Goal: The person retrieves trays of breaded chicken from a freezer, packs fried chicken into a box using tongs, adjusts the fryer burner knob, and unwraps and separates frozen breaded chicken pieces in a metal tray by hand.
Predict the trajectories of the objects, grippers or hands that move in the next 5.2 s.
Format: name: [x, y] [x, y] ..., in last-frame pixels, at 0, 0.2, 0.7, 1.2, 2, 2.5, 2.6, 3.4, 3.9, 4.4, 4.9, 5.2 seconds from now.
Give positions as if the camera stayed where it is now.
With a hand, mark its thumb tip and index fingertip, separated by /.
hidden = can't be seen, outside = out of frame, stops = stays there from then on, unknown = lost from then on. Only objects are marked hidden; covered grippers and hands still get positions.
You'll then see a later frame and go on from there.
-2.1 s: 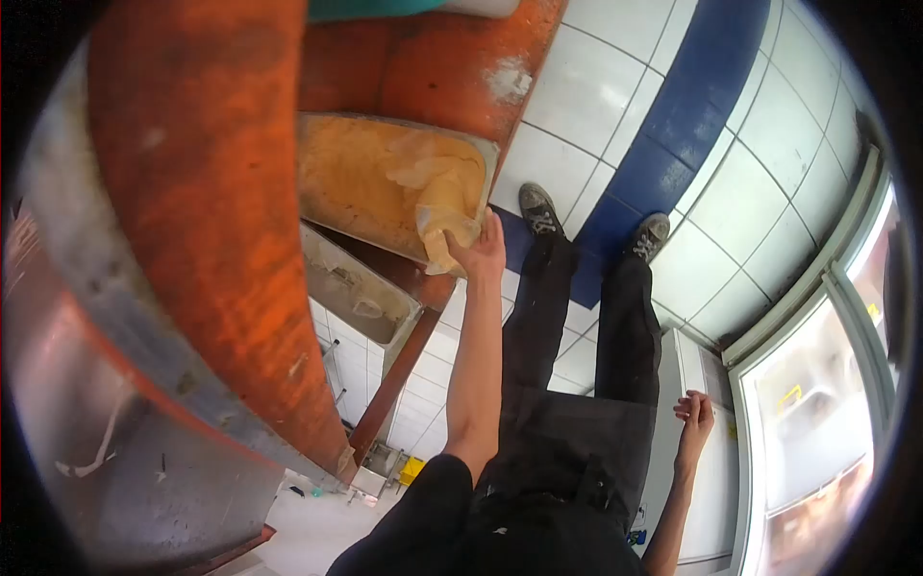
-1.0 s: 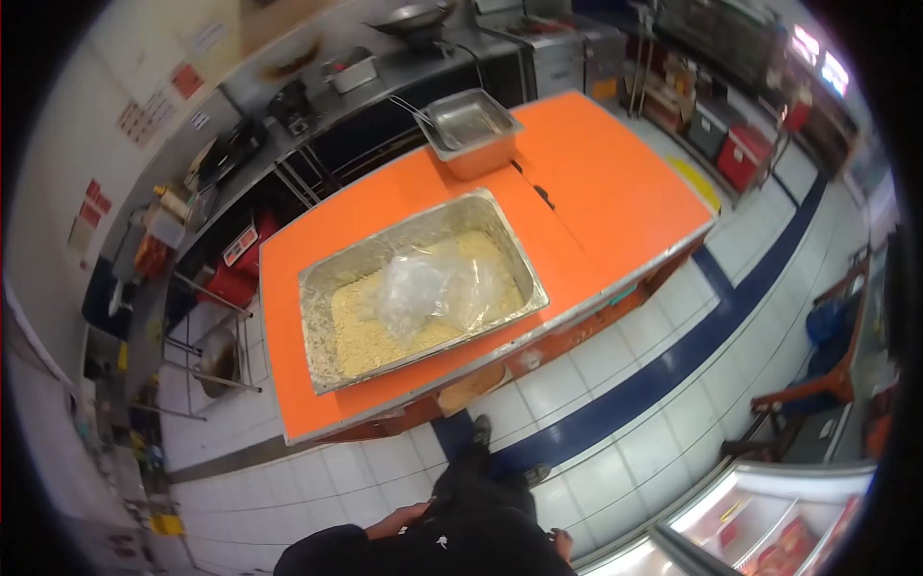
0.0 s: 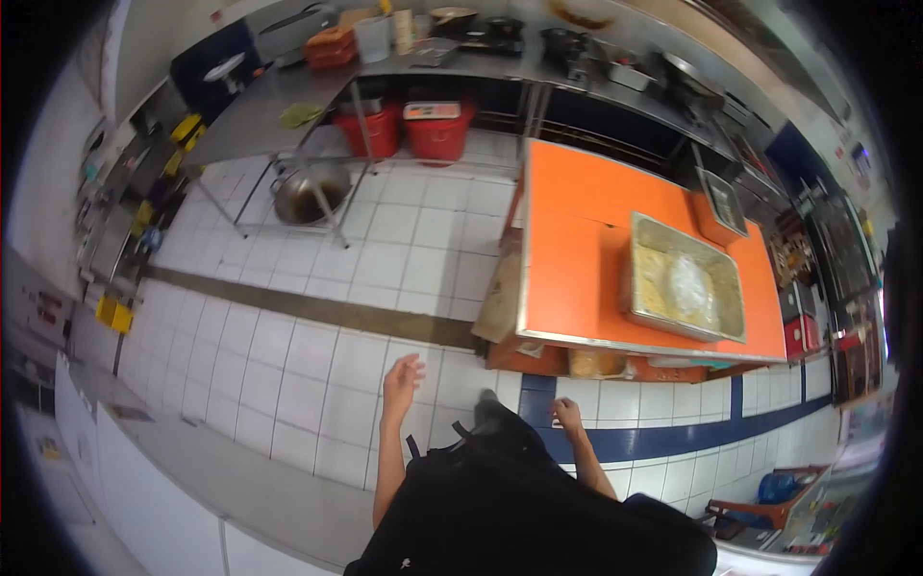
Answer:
left hand: [414, 365]/[418, 357] [346, 381]/[345, 381] [321, 481]/[324, 486] [165, 365]/[172, 371] [128, 362]/[130, 364] [72, 321]/[73, 321] [72, 320]/[74, 321] [54, 332]/[56, 333] [65, 340]/[67, 340] [78, 375]/[80, 376] [82, 396]/[82, 399] [83, 400]/[83, 403]
right hand: [555, 401]/[551, 403] [477, 352]/[478, 358] [219, 272]/[223, 275] [216, 292]/[224, 294] [104, 265]/[107, 267] [111, 284]/[113, 285] [105, 283]/[107, 284] [79, 305]/[81, 306] [68, 307]/[69, 307] [75, 304]/[76, 303] [70, 320]/[72, 319] [71, 318]/[72, 317]

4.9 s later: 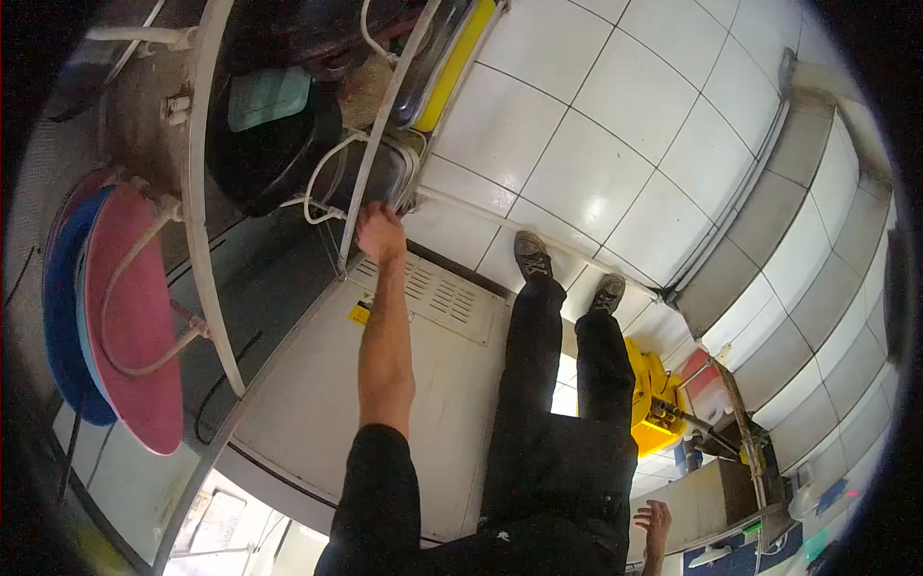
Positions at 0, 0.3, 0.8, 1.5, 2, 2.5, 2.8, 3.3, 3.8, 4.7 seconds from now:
left hand: [387, 206]/[376, 204] [372, 217]/[358, 228] [443, 232]/[432, 230] [568, 368]/[564, 365] [518, 416]/[517, 408] [464, 262]/[452, 251] [420, 205]/[395, 191] [398, 192]/[374, 181] [396, 195]/[390, 194] [366, 237]/[391, 223]
right hand: [656, 503]/[648, 503] [662, 502]/[654, 504] [661, 500]/[653, 501] [675, 495]/[669, 487] [694, 501]/[688, 492] [666, 503]/[661, 500] [659, 501]/[653, 501] [671, 503]/[665, 503] [665, 501]/[658, 501] [404, 185]/[412, 179]

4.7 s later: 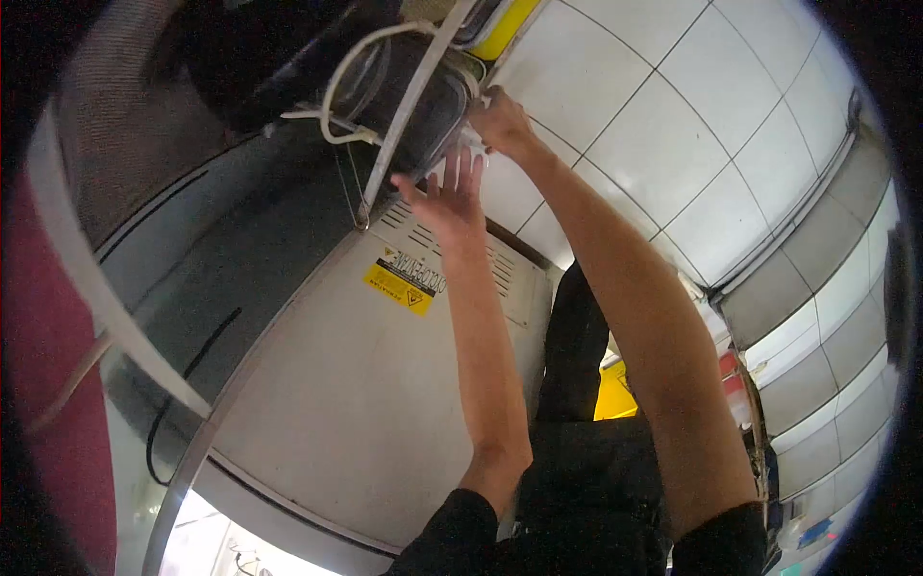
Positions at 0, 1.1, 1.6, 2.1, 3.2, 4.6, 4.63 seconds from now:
rectangular wire mesh basket: [453, 98] [447, 100] [448, 106] [718, 254] outside [433, 518] [434, 518]
left hand: [405, 175]/[439, 161] [394, 156]/[400, 142] [386, 161]/[394, 146] [454, 193]/[460, 179] outside [517, 540]/[520, 537] [508, 541]/[511, 538]
right hand: [465, 113]/[475, 108] [474, 84]/[479, 68] [477, 91]/[482, 85] [773, 340]/[767, 319] outside [430, 528]/[426, 524] [430, 528]/[427, 524]

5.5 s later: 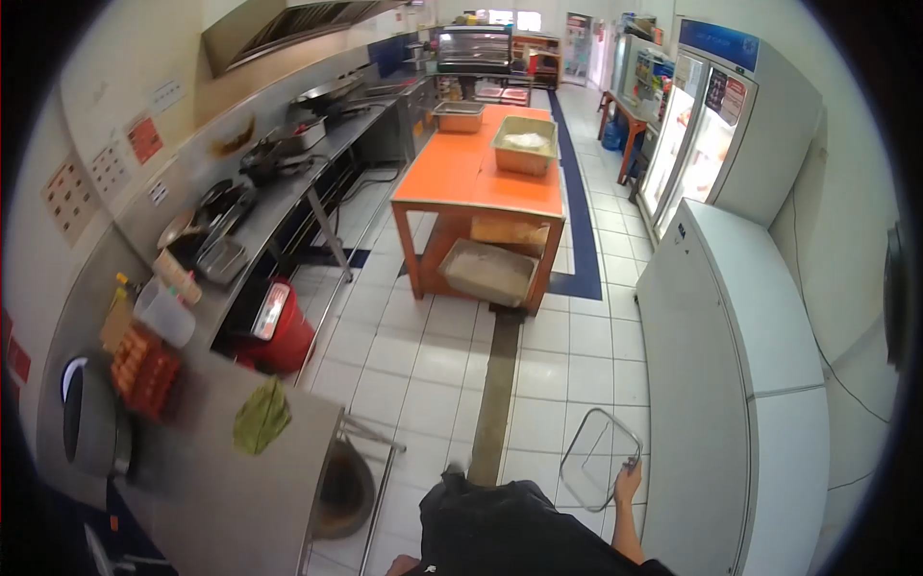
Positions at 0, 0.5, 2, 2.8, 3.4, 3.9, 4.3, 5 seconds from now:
plastic bag of orange powder: hidden hidden [536, 229] [534, 217] [549, 202] [586, 184] [606, 150] [570, 95]
rectangular wire mesh basket: [598, 459] [608, 440] [622, 242] [580, 229] [568, 228] [580, 210] [600, 189] [566, 120]
left hand: [417, 547]/[413, 554] [473, 283]/[471, 288] [552, 226]/[547, 225] [535, 203]/[535, 209] [552, 188]/[552, 194] [593, 173]/[592, 174] [608, 137]/[607, 140] [571, 79]/[567, 84]
right hand: [625, 475]/[629, 464] [624, 445]/[627, 447] [630, 224]/[630, 225] [592, 213]/[591, 214] [579, 209]/[580, 215] [596, 189]/[592, 199] [617, 169]/[615, 180] [584, 101]/[578, 113]

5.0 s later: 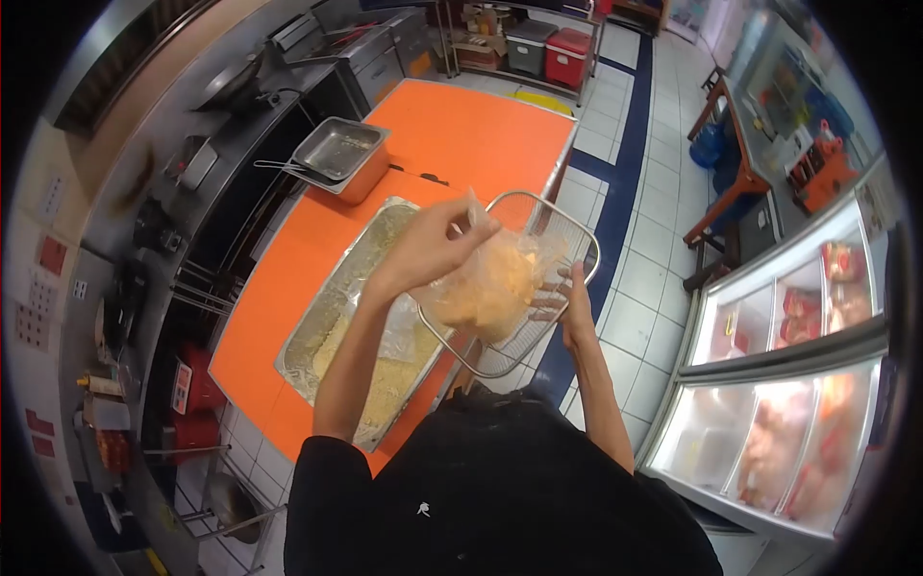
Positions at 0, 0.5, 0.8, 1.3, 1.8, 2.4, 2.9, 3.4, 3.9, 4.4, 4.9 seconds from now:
plastic bag of orange powder: [487, 285] [343, 228] [281, 237] [308, 256] [313, 205] stops
rectangular wire mesh basket: [508, 285] [359, 224] [286, 235] [302, 228] stops
clear plastic bag: [389, 325] [389, 325] [389, 325] [389, 325] [389, 325] [391, 325] [397, 295] [411, 244] [443, 202] [463, 176] [453, 178]
round wire skimmer: hidden hidden hidden hidden hidden hidden [261, 342] [261, 342] [350, 334] [325, 310] [325, 335]
left hand: [495, 229]/[478, 239] [294, 187]/[292, 191] [251, 190]/[247, 196] [283, 208]/[275, 215] [295, 190]/[290, 195] [367, 338]/[348, 335] [343, 381]/[344, 385] [327, 376]/[318, 378] [364, 354]/[354, 357] [336, 363]/[331, 368] [326, 385]/[313, 382]
right hand: [580, 261]/[557, 272] [377, 157]/[386, 182] [285, 178]/[298, 195] [354, 181]/[352, 191] [461, 209]/[463, 218] [393, 307]/[372, 295] [394, 280]/[390, 276] [428, 221]/[428, 218] [477, 165]/[463, 168] [503, 156]/[499, 162] [427, 273]/[415, 256]

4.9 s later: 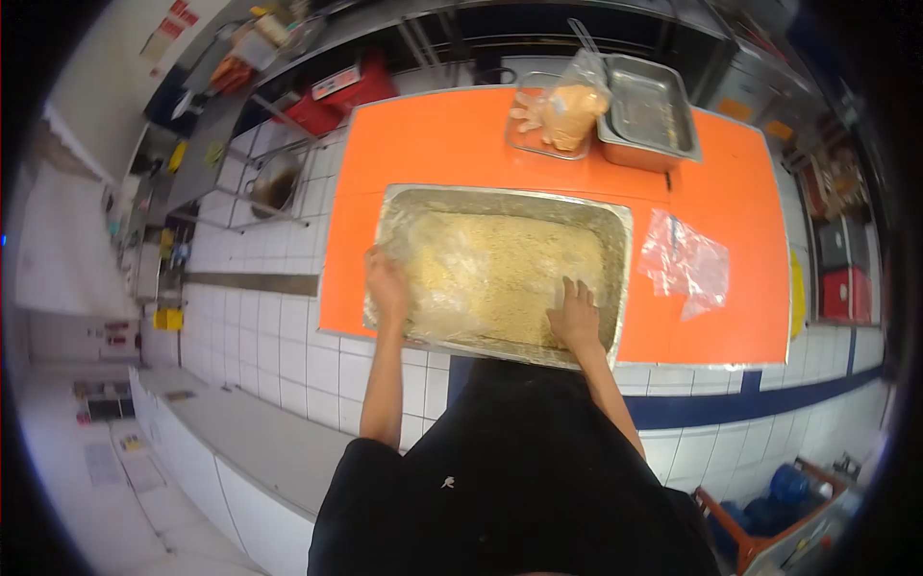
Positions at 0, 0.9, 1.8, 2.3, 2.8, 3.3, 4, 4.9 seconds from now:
flour-dusted plastic bag: [444, 302] [444, 309] [448, 333] [501, 313] [453, 290] [483, 299] [368, 232] [682, 201]
clear disposable glove: [562, 276] [562, 276] [555, 289] [513, 279] [446, 259] [475, 265] [401, 235] [688, 192]
left hand: [392, 264]/[386, 251] [401, 243]/[395, 244] [445, 328]/[447, 321] [499, 298]/[502, 276] [453, 269]/[447, 262] [482, 277]/[477, 265] [378, 219]/[368, 207] [694, 205]/[680, 213]
right hand: [562, 304]/[574, 281] [479, 315]/[483, 297] [564, 310]/[581, 293] [526, 294]/[525, 279] [567, 286]/[582, 270] [491, 273]/[492, 263] [564, 313]/[567, 306] [695, 298]/[702, 303]

